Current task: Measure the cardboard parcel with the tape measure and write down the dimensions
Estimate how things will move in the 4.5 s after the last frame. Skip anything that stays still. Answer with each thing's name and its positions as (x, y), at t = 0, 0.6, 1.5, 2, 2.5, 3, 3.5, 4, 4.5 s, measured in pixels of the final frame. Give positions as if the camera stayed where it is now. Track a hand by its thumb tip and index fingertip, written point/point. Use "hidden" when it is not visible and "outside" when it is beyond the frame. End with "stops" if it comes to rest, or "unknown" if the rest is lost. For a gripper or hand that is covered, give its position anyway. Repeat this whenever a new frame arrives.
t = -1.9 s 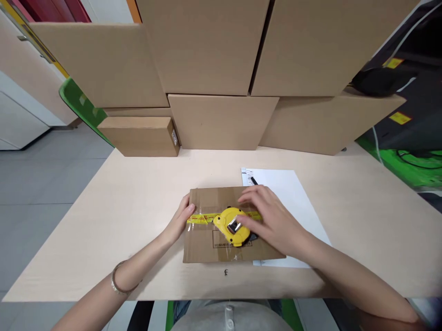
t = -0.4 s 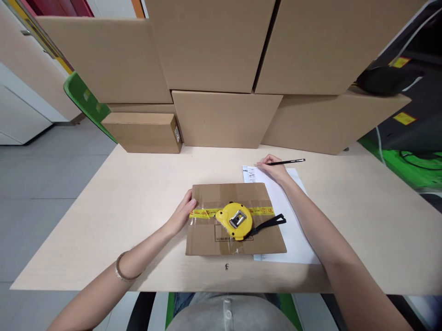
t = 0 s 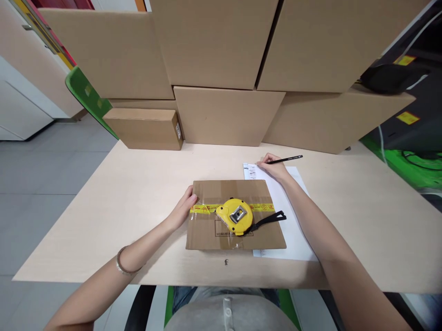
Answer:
yellow tape measure: (236, 216) (236, 216) (236, 216) (231, 220) (208, 203) (298, 201) (301, 199) (206, 205) (274, 241)
black pen: (282, 160) (279, 159) (270, 176) (265, 178) stops
left hand: (195, 193)/(204, 187) (195, 193)/(204, 187) (195, 196)/(205, 186) (181, 190)/(206, 191) (189, 199)/(204, 187) (196, 204)/(206, 192) (196, 203)/(207, 192) (181, 194)/(205, 188) (253, 277)/(248, 246)
right hand: (256, 159)/(256, 156) (254, 161)/(254, 157) (269, 177)/(275, 187) (218, 228)/(227, 205) (200, 215)/(192, 194) (291, 211)/(286, 199) (287, 210)/(283, 197) (213, 205)/(193, 203) (282, 239)/(261, 247)

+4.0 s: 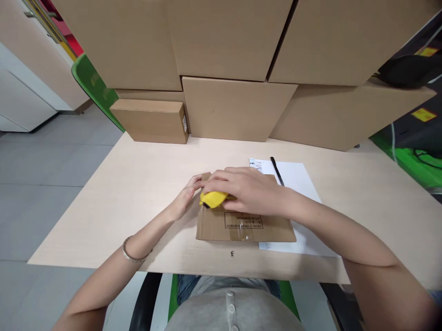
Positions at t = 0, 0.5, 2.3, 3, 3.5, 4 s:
cardboard parcel with yellow tape: (242, 208) (242, 208) (241, 216) (254, 205) stops
yellow tape measure: (215, 198) (284, 234) (303, 195) (245, 175) (274, 188) (337, 192)
left hand: (190, 186)/(213, 182) (263, 267)/(256, 238) (202, 183)/(213, 180) (206, 235)/(193, 174) (207, 232)/(209, 191) (207, 230)/(209, 191)
right hand: (223, 198)/(203, 195) (292, 232)/(272, 239) (300, 193)/(295, 193) (243, 189)/(234, 165) (275, 197)/(253, 179) (336, 198)/(318, 177)

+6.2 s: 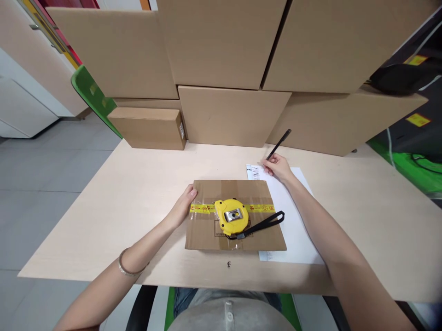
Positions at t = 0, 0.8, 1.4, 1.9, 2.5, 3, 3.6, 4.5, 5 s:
yellow tape measure: (233, 217) (233, 217) (233, 217) (233, 217) (233, 217) (224, 212) (223, 197) (257, 196) (295, 198)
black pen: (277, 147) (281, 157) (281, 155) (280, 156) (272, 176) stops
left hand: (196, 187)/(203, 188) (195, 188)/(204, 185) (195, 188)/(204, 184) (195, 188)/(204, 186) (197, 191)/(206, 190) (183, 187)/(205, 190) (198, 200)/(205, 190) (195, 198)/(204, 190) (196, 197)/(203, 190)
right hand: (258, 160)/(258, 158) (255, 162)/(255, 160) (256, 162)/(256, 160) (256, 162)/(256, 160) (270, 175)/(277, 181) (218, 227)/(221, 197) (227, 204)/(211, 186) (260, 202)/(244, 190) (294, 207)/(287, 192)

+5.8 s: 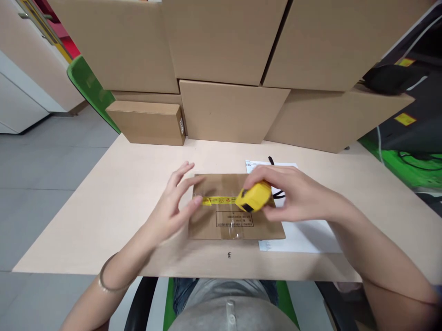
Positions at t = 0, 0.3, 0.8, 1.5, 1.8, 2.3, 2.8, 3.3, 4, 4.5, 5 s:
cardboard parcel with yellow tape: (235, 207) (235, 207) (233, 207) (233, 207) (234, 205) (237, 208) (250, 204) (251, 204) (250, 205) (245, 206) (237, 206)
yellow tape measure: (254, 197) (274, 234) (256, 162) (264, 216) (295, 191) (316, 190) (261, 171) (237, 184) (231, 174) (227, 166) (245, 204)
left hand: (202, 197)/(207, 179) (253, 260)/(256, 230) (257, 270)/(268, 240) (261, 292)/(252, 241) (193, 187)/(187, 169) (188, 183)/(193, 161) (207, 234)/(187, 177) (208, 235)/(200, 188) (206, 231)/(204, 190) (201, 226)/(197, 177) (199, 184)/(205, 183)
right hand: (264, 204)/(248, 193) (291, 235)/(268, 242) (262, 164)/(247, 165) (279, 217)/(250, 217) (293, 196)/(286, 193) (322, 187)/(303, 187) (260, 179)/(254, 154) (236, 192)/(220, 180) unknown

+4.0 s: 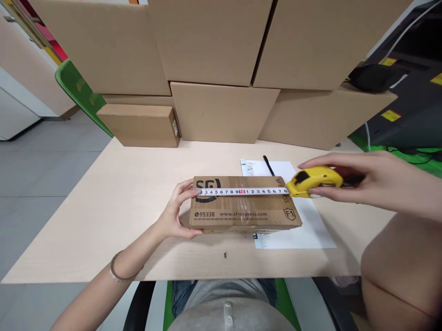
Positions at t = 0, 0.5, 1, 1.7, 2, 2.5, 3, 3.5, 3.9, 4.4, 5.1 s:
cardboard parcel with yellow tape: (243, 205) (238, 206) (231, 207) stops
yellow tape measure: (222, 175) (217, 167) (238, 204) (243, 204) (243, 204) (243, 204) (243, 204) (243, 204) (240, 207) (201, 197) (289, 192)
black pen: (269, 168) (269, 168) (269, 168) (270, 167) (281, 156) (277, 158) (272, 164) (267, 172) stops
left hand: (201, 233)/(197, 192) (194, 228)/(190, 179) (192, 186)/(199, 184) (196, 194)/(197, 175) (195, 193)/(199, 177) (195, 193)/(199, 180) (195, 194)/(199, 177) (195, 192)/(190, 169) (181, 186)/(201, 185) (188, 190)/(199, 185) (193, 195)/(203, 186)

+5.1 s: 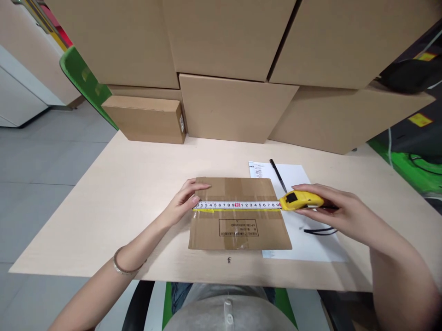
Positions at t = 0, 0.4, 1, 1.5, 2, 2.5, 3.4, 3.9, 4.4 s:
cardboard parcel with yellow tape: (238, 213) (238, 212) (238, 215) (238, 213) (237, 213) (238, 214) (252, 202) (253, 205) (254, 208)
yellow tape measure: (302, 200) (220, 198) (281, 249) (270, 201) (255, 162) (272, 235) (383, 196) (211, 201) (342, 197)
left hand: (199, 197)/(209, 188) (187, 189)/(205, 184) (249, 271)/(247, 251) (261, 279)/(273, 250) (263, 284)/(273, 248) (265, 284)/(254, 257) (199, 222)/(196, 168) unknown
right hand: (302, 208)/(290, 189) (217, 204)/(198, 187) (302, 250)/(276, 255) (275, 205)/(262, 204) (262, 167)/(246, 161) (281, 241)/(254, 234) (382, 200)/(364, 180) (209, 211)/(197, 196) (337, 210)/(335, 187)

